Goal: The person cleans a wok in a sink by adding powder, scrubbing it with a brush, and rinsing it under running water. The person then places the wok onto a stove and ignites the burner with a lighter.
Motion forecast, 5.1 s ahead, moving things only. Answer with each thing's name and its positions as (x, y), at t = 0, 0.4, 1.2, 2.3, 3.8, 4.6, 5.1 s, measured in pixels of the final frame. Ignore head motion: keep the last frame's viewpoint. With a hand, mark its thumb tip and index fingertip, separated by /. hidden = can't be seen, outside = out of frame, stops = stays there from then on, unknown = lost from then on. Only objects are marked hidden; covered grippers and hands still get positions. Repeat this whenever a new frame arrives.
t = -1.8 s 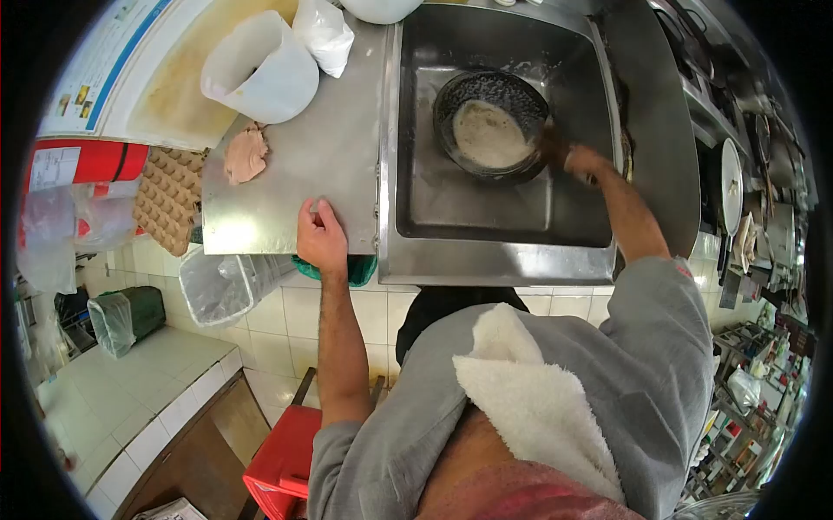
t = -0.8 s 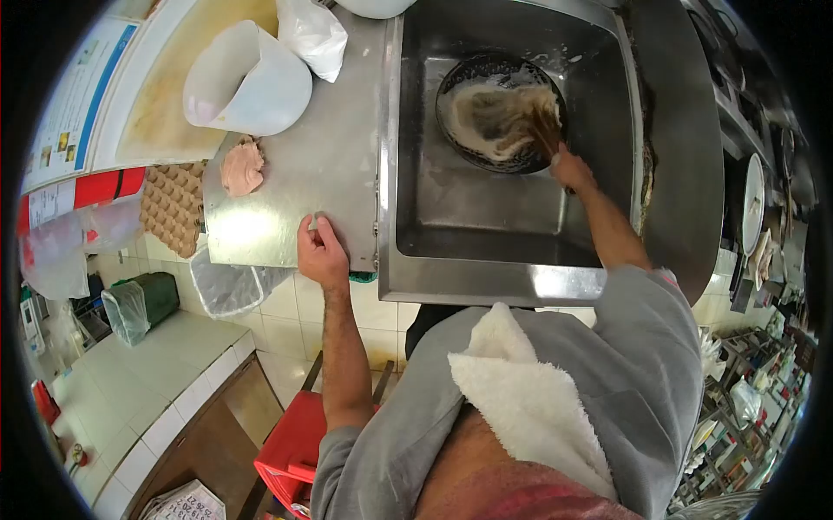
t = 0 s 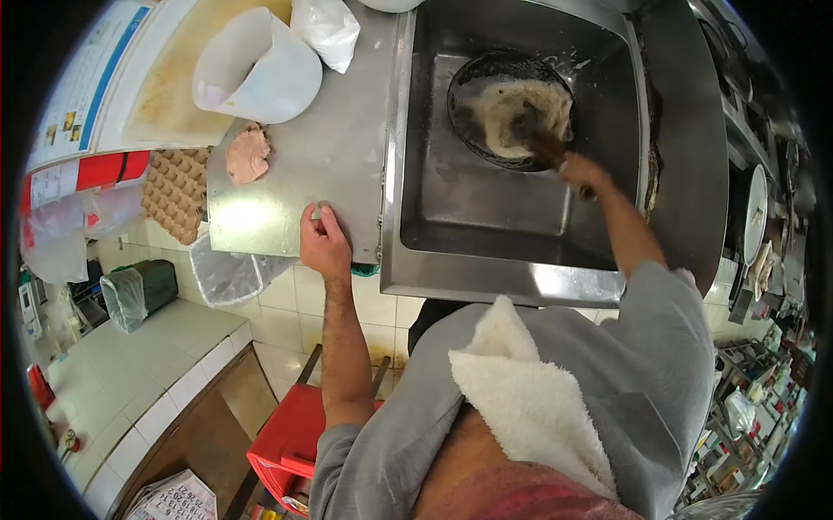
bamboo wok brush: (549, 148) (503, 101) (533, 150) (535, 150) (555, 135) (514, 136) (531, 131)
left hand: (327, 209)/(314, 207) (326, 210)/(314, 207) (397, 146)/(380, 129) (574, 1)/outside (374, 184)/(319, 167) (555, 32)/(557, 32) (565, 68)/(565, 71)
right hand: (554, 176)/(557, 154) (497, 107)/(513, 110) (546, 179)/(556, 151) (546, 186)/(549, 161) (566, 180)/(572, 151) (523, 152)/(519, 126) (471, 118)/(485, 108)

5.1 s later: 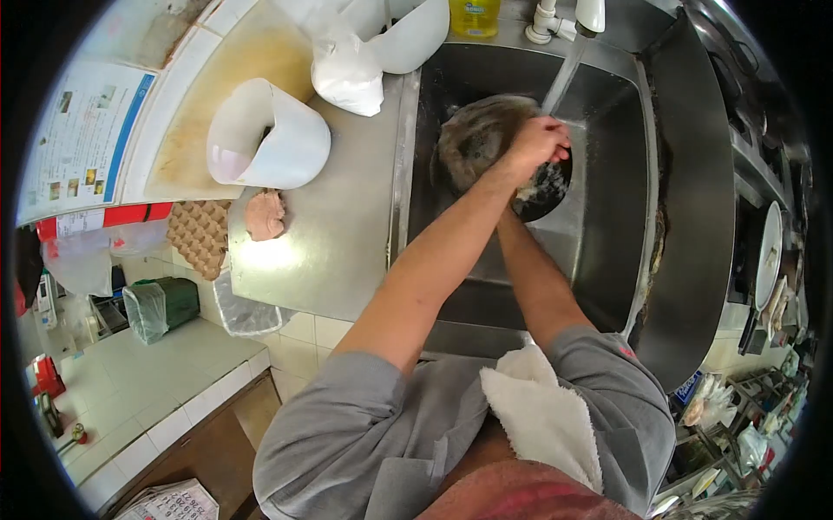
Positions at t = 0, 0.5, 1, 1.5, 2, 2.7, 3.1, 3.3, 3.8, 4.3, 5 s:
bamboo wok brush: (539, 190) (556, 184) (525, 208) (540, 187) (548, 197) (558, 211) (576, 166) (541, 173) (497, 202) (468, 227) (540, 117)
left hand: (568, 133)/(569, 134) (499, 143)/(500, 143) (563, 101)/(565, 99) (571, 100)/(572, 99) (557, 141)/(556, 132) (372, 197)/(360, 179) stops
right hand: (480, 179)/(494, 166) (573, 215)/(567, 185) (534, 241)/(535, 218) (549, 203)/(543, 174) (489, 178)/(511, 168) (566, 242)/(570, 221) (586, 209)/(594, 176) (530, 205)/(546, 182) (502, 217)/(520, 204) (462, 238)/(474, 230) (553, 119)/(532, 115)

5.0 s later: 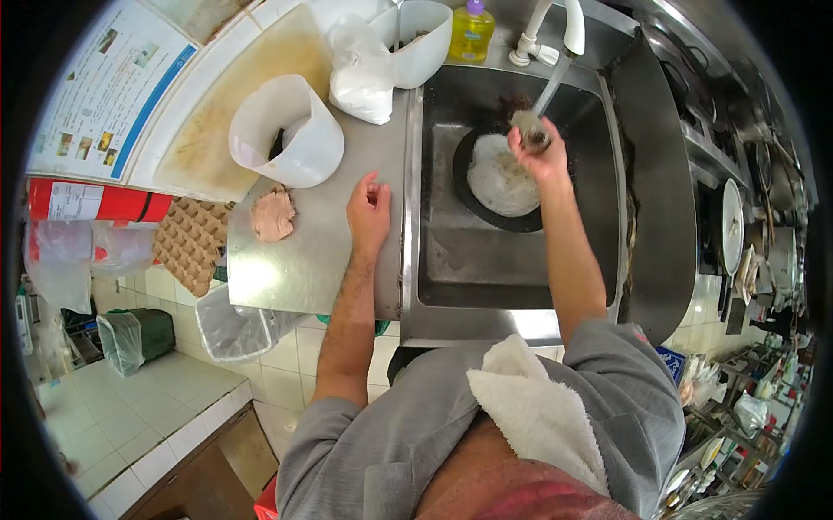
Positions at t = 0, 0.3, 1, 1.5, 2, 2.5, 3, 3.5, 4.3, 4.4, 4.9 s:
black wok: (508, 175) (508, 175) (508, 175) (508, 175) (520, 179) (513, 174) (550, 177) (524, 196) (544, 188) stops
bamboo wok brush: (527, 125) (487, 207) outside (418, 15) stops
left hand: (386, 187)/(377, 175) (385, 187)/(375, 174) (384, 188)/(375, 175) (392, 180)/(382, 169) (549, 105)/(550, 105) (544, 112)/(544, 111) (544, 109)/(545, 107) (540, 121)/(543, 122) (538, 113)/(540, 108) (541, 113)/(543, 108) (547, 110)/(549, 104)
right hand: (540, 124)/(523, 121) (496, 216)/(490, 217) (386, 7)/outside (452, 51)/(454, 36) (551, 198)/(562, 206) (548, 204)/(550, 206) (561, 134)/(557, 133) (560, 172)/(559, 171) (531, 129)/(526, 126) (544, 166)/(551, 165) (528, 232)/(528, 232)

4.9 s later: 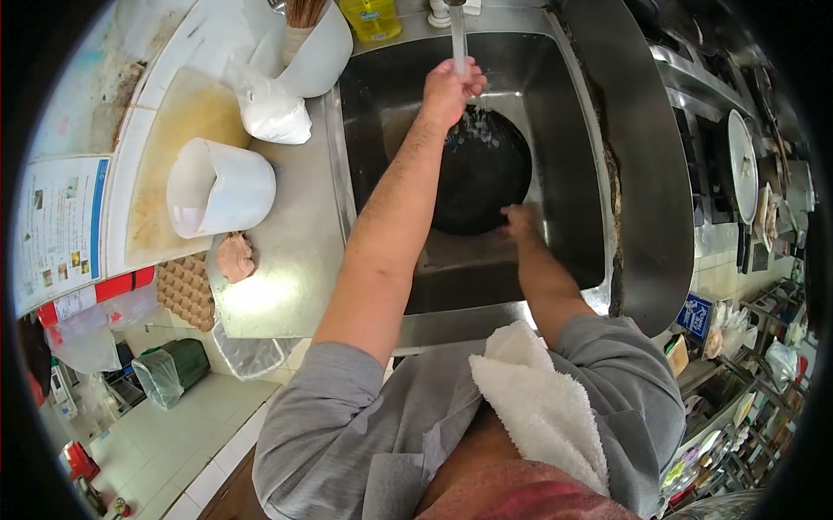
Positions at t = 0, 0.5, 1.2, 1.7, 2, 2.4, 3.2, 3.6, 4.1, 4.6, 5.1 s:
black wok: (476, 172) (480, 161) (444, 139) (441, 150) (473, 146) (478, 133) (460, 164) (442, 171) (395, 212) (368, 323) (395, 357)
left hand: (474, 72)/(476, 64) (466, 93)/(463, 85) (386, 164)/(380, 156) (419, 116)/(418, 111) (454, 107)/(450, 107) (447, 108)/(446, 93) (403, 153)/(388, 146) (372, 169)/(348, 174) (303, 243)/(280, 266) (274, 369)/(260, 371) (305, 408)/(285, 406)
right hand: (504, 206)/(506, 204) (536, 172)/(547, 157) (482, 193)/(479, 182) (481, 81)/(483, 69) (460, 64)/(458, 58) (451, 69)/(446, 70) (458, 8)/outside outside/(465, 9) (532, 153)/(528, 151) (570, 325)/(574, 311) (579, 364)/(585, 352)

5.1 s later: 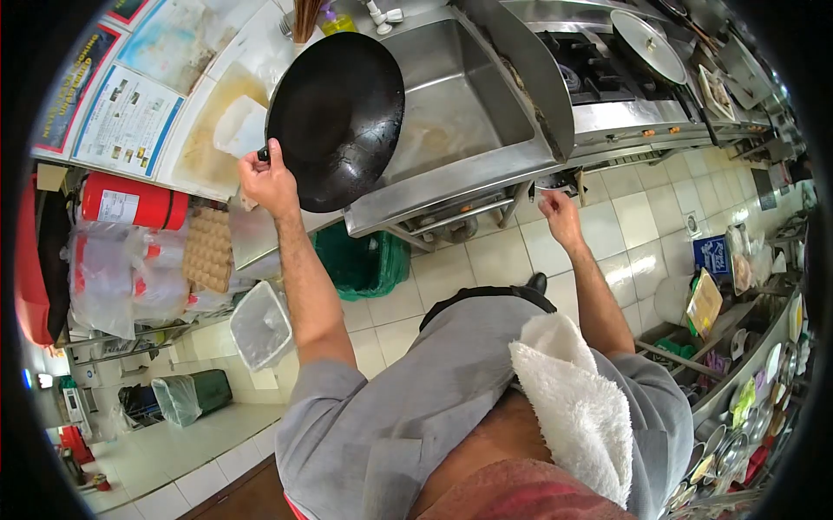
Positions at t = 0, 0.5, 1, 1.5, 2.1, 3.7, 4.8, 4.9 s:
black wok: (336, 121) (339, 81) outside outside outside outside stops
left hand: (273, 140)/(261, 155) (289, 72)/(265, 106) unknown
right hand: (543, 204)/(545, 194) (638, 289)/(638, 285) (667, 259)/(665, 256) (689, 239)/(688, 239) (689, 271)/(686, 274) (729, 279)/(719, 285) (703, 451)/(701, 460) (698, 445)/(697, 453)

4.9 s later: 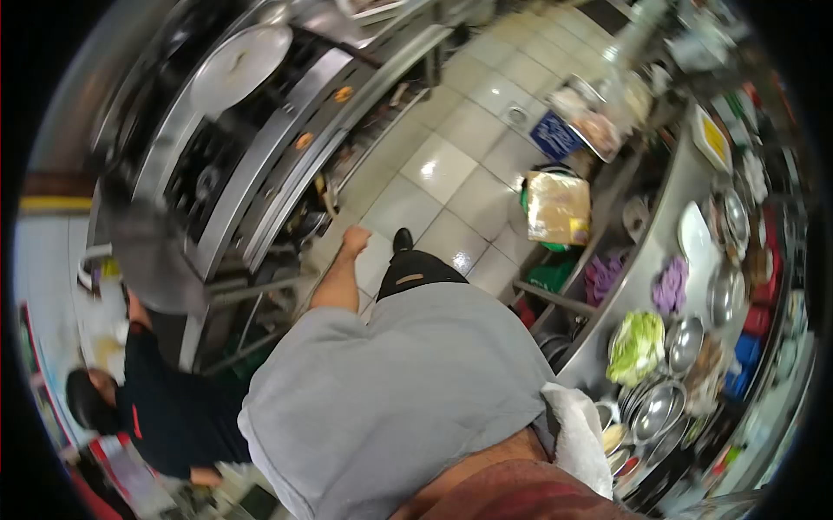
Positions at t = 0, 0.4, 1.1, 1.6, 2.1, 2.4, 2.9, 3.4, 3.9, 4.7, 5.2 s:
long black lighter: hidden hidden (730, 171) (227, 18) outside outside (239, 2) (232, 9) (227, 13) outside (229, 8)
left hand: (369, 234)/(367, 239) (394, 220)/(391, 221) (351, 104)/(348, 113) (349, 93)/(350, 98) (338, 96)/(341, 93) (334, 96)/(337, 92) (344, 95)/(342, 99) (353, 113)/(352, 114) (343, 99)/(346, 101) stops
right hand: (608, 397)/(615, 403) (604, 372)/(609, 376) (728, 139)/(730, 134) (255, 10)/(249, 6) outside outside (240, 2)/outside (234, 8)/(236, 4) (232, 12)/(235, 7) outside (226, 2)/(235, 10)

